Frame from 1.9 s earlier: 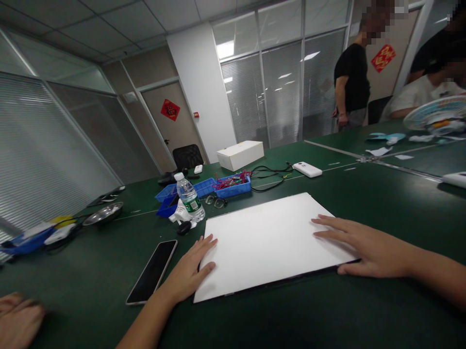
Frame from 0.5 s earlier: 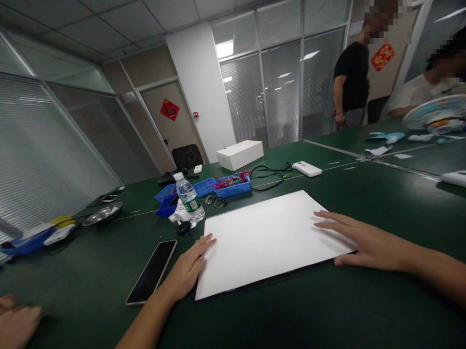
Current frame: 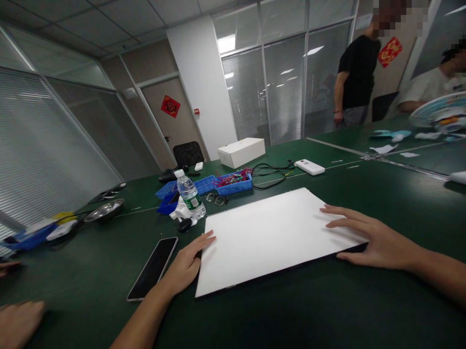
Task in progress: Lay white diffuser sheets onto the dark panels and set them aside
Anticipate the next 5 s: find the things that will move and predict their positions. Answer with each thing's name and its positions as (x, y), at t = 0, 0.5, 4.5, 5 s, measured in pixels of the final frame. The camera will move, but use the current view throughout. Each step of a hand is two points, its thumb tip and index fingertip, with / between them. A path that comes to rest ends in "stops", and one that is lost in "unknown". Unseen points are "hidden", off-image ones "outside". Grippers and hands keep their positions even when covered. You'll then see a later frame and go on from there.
dark glossy panel: (280, 270) (284, 264) hidden (308, 235)
left hand: (200, 257)/(216, 240) (206, 251)/(215, 236) (211, 249)/(214, 231) (208, 242)/(211, 228)
right hand: (345, 254)/(327, 227) (352, 247)/(341, 225) unknown

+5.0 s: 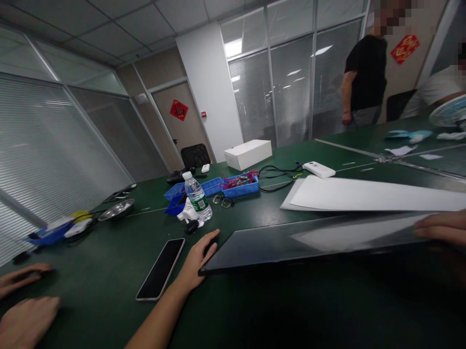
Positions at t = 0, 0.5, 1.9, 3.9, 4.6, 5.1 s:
dark glossy panel: (320, 242) (274, 276) (276, 268) (221, 304) (191, 321) (191, 321)
translucent grey diffuser sheet: (375, 195) (375, 195) (414, 205) hidden (294, 271) (289, 269)
left hand: (216, 245)/(219, 232) (196, 234)/(207, 233) (218, 254)/(223, 242) (216, 250)/(219, 240) stops

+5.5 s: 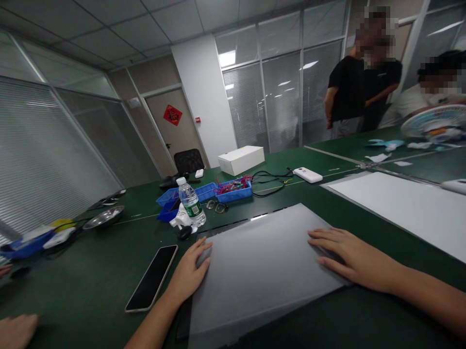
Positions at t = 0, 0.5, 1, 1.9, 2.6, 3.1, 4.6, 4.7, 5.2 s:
white diffuser sheet: (404, 207) (404, 207) (404, 207) (404, 207) (404, 207) (404, 207) (396, 201) (396, 201) (394, 205)
left hand: (208, 257)/(212, 245) (204, 260)/(212, 247) (208, 256)/(209, 243) (209, 255)/(209, 244) (202, 250)/(205, 248) (211, 258)/(213, 244) (206, 259)/(211, 249) stops
right hand: (321, 262)/(307, 243) (325, 244)/(323, 225) (325, 246)/(326, 237) (323, 252)/(316, 240) (324, 250)/(319, 240) (328, 246)/(319, 232) (371, 221)/(374, 221) (372, 222)/(373, 221) (381, 224)/(380, 228)

